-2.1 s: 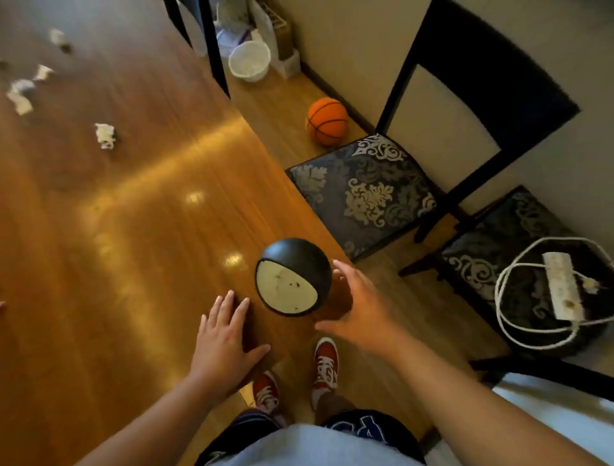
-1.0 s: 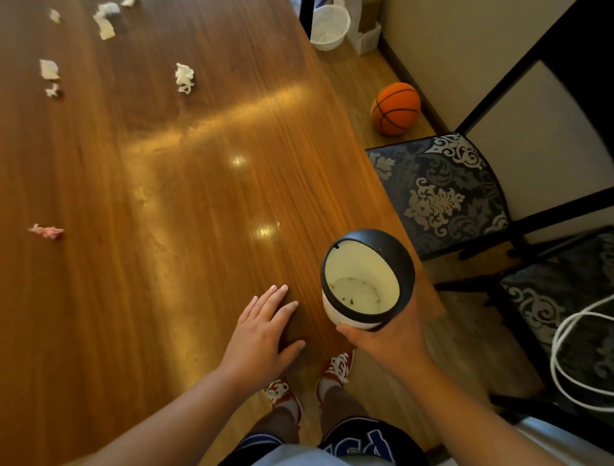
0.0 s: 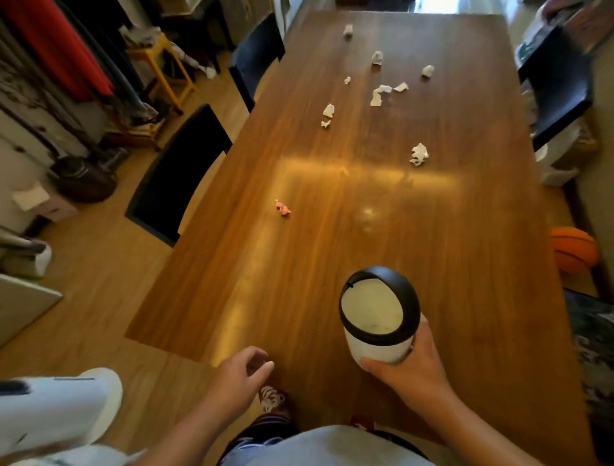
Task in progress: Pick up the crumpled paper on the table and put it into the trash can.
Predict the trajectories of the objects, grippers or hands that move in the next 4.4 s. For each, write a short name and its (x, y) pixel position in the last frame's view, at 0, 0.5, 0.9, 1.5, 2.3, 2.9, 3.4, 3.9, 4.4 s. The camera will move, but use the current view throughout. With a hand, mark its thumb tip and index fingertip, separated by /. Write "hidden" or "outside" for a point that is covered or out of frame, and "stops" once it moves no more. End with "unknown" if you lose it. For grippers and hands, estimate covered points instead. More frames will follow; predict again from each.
small white trash can with black rim: (379, 316) (330, 254) (336, 264) (317, 267) (277, 302) (81, 228) (76, 213) (72, 156) (93, 110)
pink crumpled paper: (282, 208) (282, 208) (285, 212) (195, 129) (279, 307) (81, 237) (76, 222) (78, 160) hidden
left hand: (274, 364)/(273, 361) (269, 235)/(262, 222) (290, 211)/(286, 196) (209, 126)/(208, 120) (146, 317)/(144, 318) (43, 315)/(34, 321) (20, 302)/(13, 308) (31, 249)/(25, 252) (40, 200)/(35, 205)
right hand: (357, 368)/(401, 302) (298, 285)/(350, 249) (299, 289)/(348, 256) (277, 293)/(339, 265) (228, 342)/(307, 295) (54, 266)/(94, 220) (46, 239)/(98, 204) (56, 180)/(85, 149) (78, 128)/(105, 107)

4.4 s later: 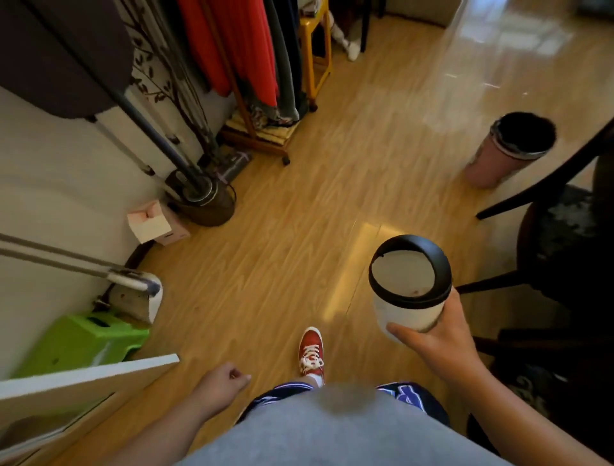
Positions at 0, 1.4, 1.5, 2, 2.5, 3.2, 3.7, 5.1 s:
small white trash can with black rim: (409, 285) outside outside outside outside outside outside outside
left hand: (250, 376)/(240, 382) (470, 96)/(460, 97) (518, 82)/(509, 85) outside outside outside outside outside
right hand: (386, 330)/(425, 276) (592, 81)/outside outside outside outside outside outside outside

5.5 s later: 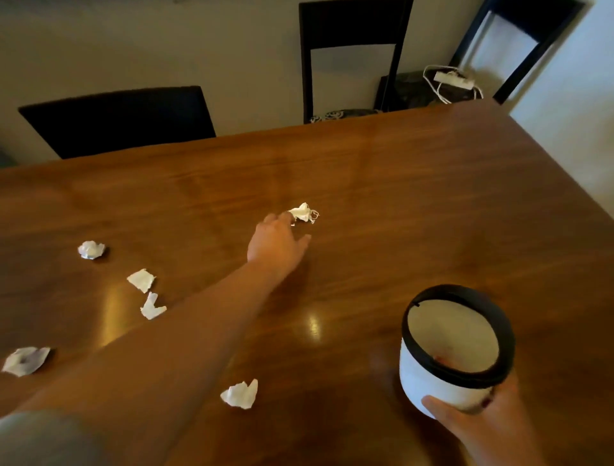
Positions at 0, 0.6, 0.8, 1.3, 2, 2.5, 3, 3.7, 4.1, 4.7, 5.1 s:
small white trash can with black rim: (429, 445) (448, 381) (454, 363) outside outside outside outside outside outside (266, 393) (252, 409)
crumpled white tissue piece: (241, 394) (241, 394) (241, 394) (241, 394) (241, 394) (241, 394) (244, 422) outside hidden hidden hidden
ragged crumpled white paper: (303, 213) (297, 258) (294, 278) outside hidden hidden hidden hidden hidden hidden hidden
long torn white paper strip: (153, 307) (153, 307) (153, 307) (153, 307) (153, 307) (153, 307) (153, 307) (153, 307) (153, 307) (153, 307) (184, 325)

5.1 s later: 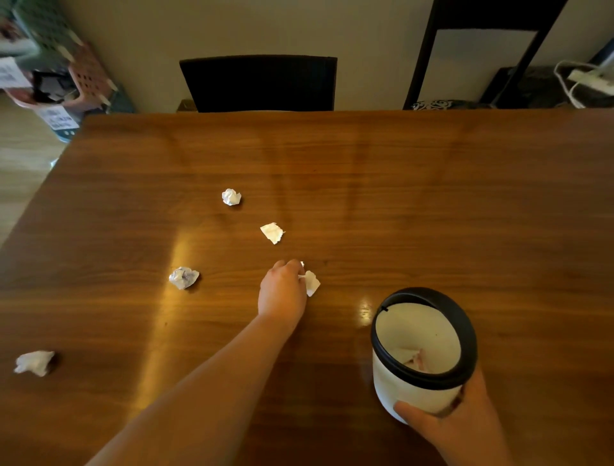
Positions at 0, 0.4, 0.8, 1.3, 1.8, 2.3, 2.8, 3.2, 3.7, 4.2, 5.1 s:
small white trash can with black rim: (415, 367) (402, 377) (372, 465) outside (460, 364) (459, 345) outside outside hidden outside outside
long torn white paper strip: (309, 281) (287, 329) hidden hidden hidden hidden hidden hidden hidden hidden hidden
flat white paper scrap: (272, 233) (272, 233) (272, 233) (272, 233) (272, 233) (281, 266) outside hidden hidden hidden hidden
left hand: (298, 274)/(302, 270) (287, 323)/(286, 312) unknown

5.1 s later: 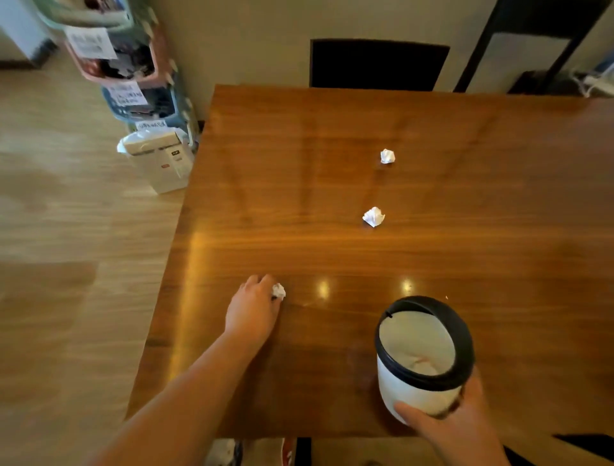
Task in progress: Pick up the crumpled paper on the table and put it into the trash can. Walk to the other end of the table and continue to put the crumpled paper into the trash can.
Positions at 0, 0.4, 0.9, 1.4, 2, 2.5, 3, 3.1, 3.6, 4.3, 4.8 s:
small white trash can with black rim: (423, 357) (424, 395) outside outside outside outside outside outside outside outside (64, 99)
oblong white paper wad: (277, 291) (293, 350) hidden hidden hidden hidden hidden hidden hidden hidden hidden
left hand: (278, 295)/(274, 285) (303, 353)/(299, 341) outside outside outside outside outside outside outside outside (47, 119)/(40, 122)
right hand: (385, 423)/(435, 345) outside/(446, 366) outside/(461, 454) outside outside outside outside outside outside outside (32, 116)/(73, 95)

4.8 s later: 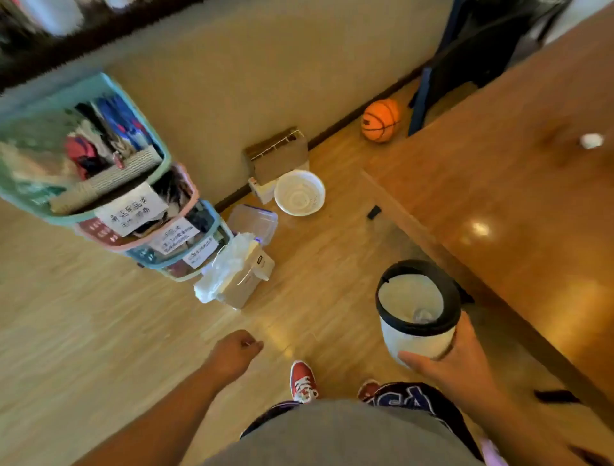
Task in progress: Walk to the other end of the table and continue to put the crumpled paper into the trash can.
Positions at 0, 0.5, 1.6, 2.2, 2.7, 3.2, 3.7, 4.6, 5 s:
small white trash can with black rim: (417, 311) outside outside outside outside outside outside outside outside
small crumpled white paper ball: (591, 140) (591, 140) (591, 140) (591, 140) (591, 140) (591, 140) (611, 109) outside hidden
left hand: (262, 339)/(256, 349) (473, 235)/(476, 233) outside outside outside (611, 143)/(608, 127) (570, 142)/(577, 152) outside outside/(611, 154)
right hand: (400, 361)/(435, 300) (601, 328)/outside outside outside outside outside (595, 185)/outside (591, 183)/outside (590, 205)/outside

